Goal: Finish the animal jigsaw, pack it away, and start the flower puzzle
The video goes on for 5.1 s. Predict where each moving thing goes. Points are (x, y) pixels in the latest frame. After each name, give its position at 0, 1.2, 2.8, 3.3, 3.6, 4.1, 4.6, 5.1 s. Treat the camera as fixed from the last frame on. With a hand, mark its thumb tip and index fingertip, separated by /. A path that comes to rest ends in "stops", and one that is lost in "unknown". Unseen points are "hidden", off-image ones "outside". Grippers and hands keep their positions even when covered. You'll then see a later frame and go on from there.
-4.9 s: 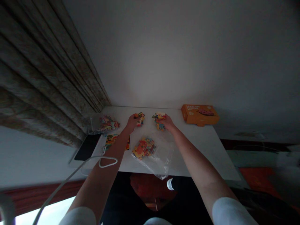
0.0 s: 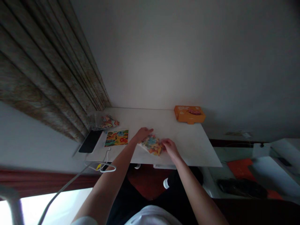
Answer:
clear plastic bag of animal puzzle pieces: (152, 144) (138, 114) (108, 105) stops
folded puzzle picture leaflet: (117, 138) (117, 138) (117, 138) (117, 139) (122, 140) (147, 139) (151, 136) (151, 136)
left hand: (153, 129)/(149, 133) (133, 103)/(133, 104) (115, 114)/(118, 109) (123, 142)/(124, 130) (127, 132)/(122, 132) (138, 134)/(136, 132) (146, 139)/(145, 134) (144, 137)/(145, 135)
right hand: (161, 140)/(162, 142) (166, 136)/(165, 137) (164, 136)/(165, 137) (164, 136)/(164, 138) (165, 137)/(165, 138) (160, 138)/(158, 138) stops

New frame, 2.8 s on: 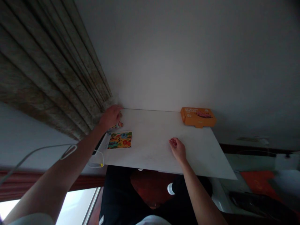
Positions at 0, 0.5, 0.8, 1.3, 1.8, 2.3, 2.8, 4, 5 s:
folded puzzle picture leaflet: (120, 140) (120, 142) (125, 144) (151, 145) (156, 142) (155, 142) (160, 143) (160, 137) (165, 150)
left hand: (118, 116)/(122, 110) (126, 144)/(128, 131) (130, 134)/(126, 134) (142, 137)/(140, 135) (150, 143)/(149, 137) (148, 141)/(149, 139) (166, 149)/(165, 143) (149, 133)/(152, 135) unknown
right hand: (169, 140)/(170, 141) (170, 141)/(170, 142) (171, 141)/(170, 142) (165, 142)/(164, 142) (165, 142)/(164, 139) (166, 142)/(163, 140) (165, 144)/(164, 139) (166, 142)/(166, 140) (167, 144)/(164, 140)

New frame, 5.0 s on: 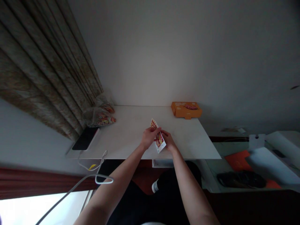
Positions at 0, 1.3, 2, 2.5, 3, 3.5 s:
folded puzzle picture leaflet: (158, 136) (146, 130) (161, 132) (152, 128) (124, 132) (120, 134)
right hand: (160, 133)/(157, 131) (162, 132)/(161, 126) (168, 127)/(164, 127) (160, 132)/(162, 126) (151, 138)/(150, 136) (151, 138)/(151, 137)

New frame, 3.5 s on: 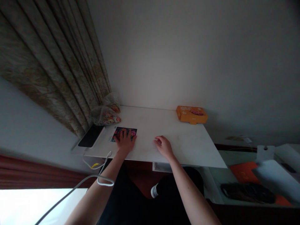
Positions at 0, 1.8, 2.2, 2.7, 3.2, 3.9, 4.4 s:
folded puzzle picture leaflet: (125, 134) (116, 129) stops
orange puzzle box: (192, 114) (192, 114) (192, 114) (191, 114) (193, 113) (185, 134) (183, 137)
left hand: (134, 137)/(130, 130) (131, 124)/(127, 116) (154, 141)/(156, 136) (154, 140)/(155, 136) (153, 140)/(155, 136) (163, 144)/(167, 142) (167, 125)/(168, 118)
right hand: (155, 141)/(155, 139) (155, 139)/(155, 138) (159, 137)/(158, 137) (180, 122)/(190, 115) (189, 119)/(187, 113) (190, 132)/(183, 130) (200, 126)/(200, 125)

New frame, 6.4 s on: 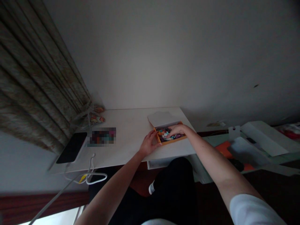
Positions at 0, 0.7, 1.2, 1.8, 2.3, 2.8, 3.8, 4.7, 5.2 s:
handful of dark flower puzzle pieces: hidden (170, 133) (172, 132) (171, 134) (172, 131) (176, 124) (153, 127) (132, 129) (130, 131)
left hand: (161, 144)/(158, 131) (161, 133)/(157, 128) (167, 137)/(168, 135) (168, 140)/(166, 134) (166, 140)/(167, 131) (172, 127)/(165, 119) (155, 125)/(150, 125) (133, 128)/(129, 125) (150, 135)/(150, 127)

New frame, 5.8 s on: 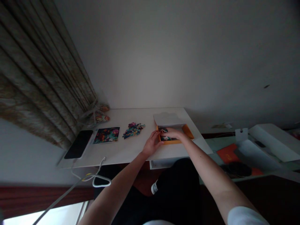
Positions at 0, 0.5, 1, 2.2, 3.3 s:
handful of dark flower puzzle pieces: (167, 134) (167, 134) (167, 133) (144, 130) (144, 133)
left hand: (163, 142)/(162, 132) (163, 142)/(161, 133) (163, 142)/(161, 133) (140, 133)/(138, 126) (164, 141)/(161, 138)
right hand: (159, 136)/(160, 134) (162, 137)/(160, 133) (162, 138)/(160, 132) (138, 130)/(143, 124) (169, 140)/(168, 138)

